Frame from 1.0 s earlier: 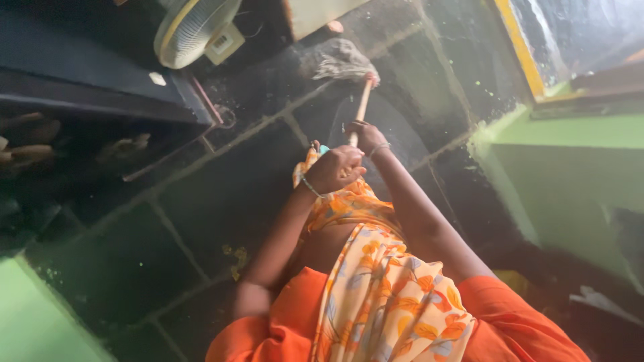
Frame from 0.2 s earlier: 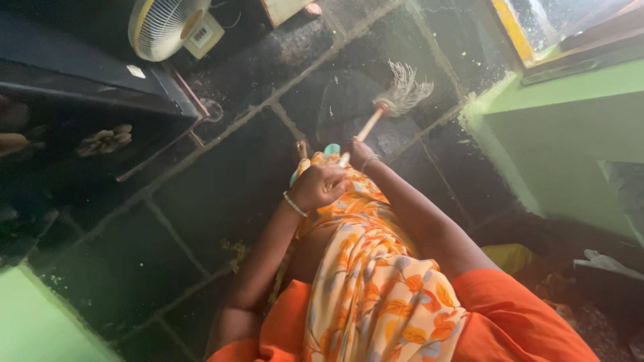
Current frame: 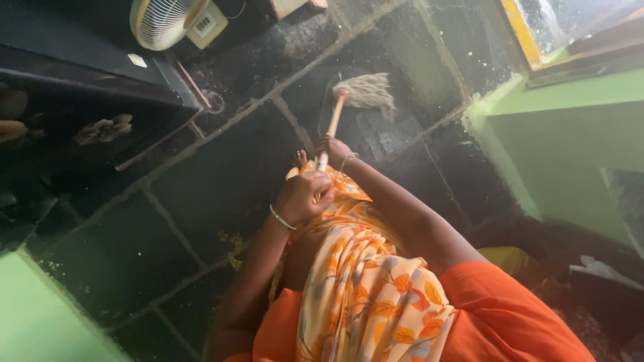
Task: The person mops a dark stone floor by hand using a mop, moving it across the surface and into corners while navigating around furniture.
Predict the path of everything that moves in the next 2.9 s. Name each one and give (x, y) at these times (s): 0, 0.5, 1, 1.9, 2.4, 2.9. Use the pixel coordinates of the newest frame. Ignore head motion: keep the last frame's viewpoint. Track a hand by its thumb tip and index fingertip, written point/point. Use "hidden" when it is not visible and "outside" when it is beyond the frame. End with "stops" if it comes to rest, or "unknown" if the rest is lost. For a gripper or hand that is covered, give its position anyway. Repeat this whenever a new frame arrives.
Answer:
string mop with wooden handle: (337, 113) (302, 136) (368, 135) (351, 137) (248, 155) (276, 204)
left hand: (335, 191)/(323, 192) (279, 181)/(275, 181) (312, 165)/(312, 169) (327, 219)/(320, 212) (251, 248)/(249, 244) (249, 290)/(249, 286)
right hand: (321, 153)/(318, 155) (283, 178)/(275, 173) (329, 160)/(322, 153) (330, 172)/(329, 167) (263, 193)/(257, 190) (286, 222)/(281, 219)

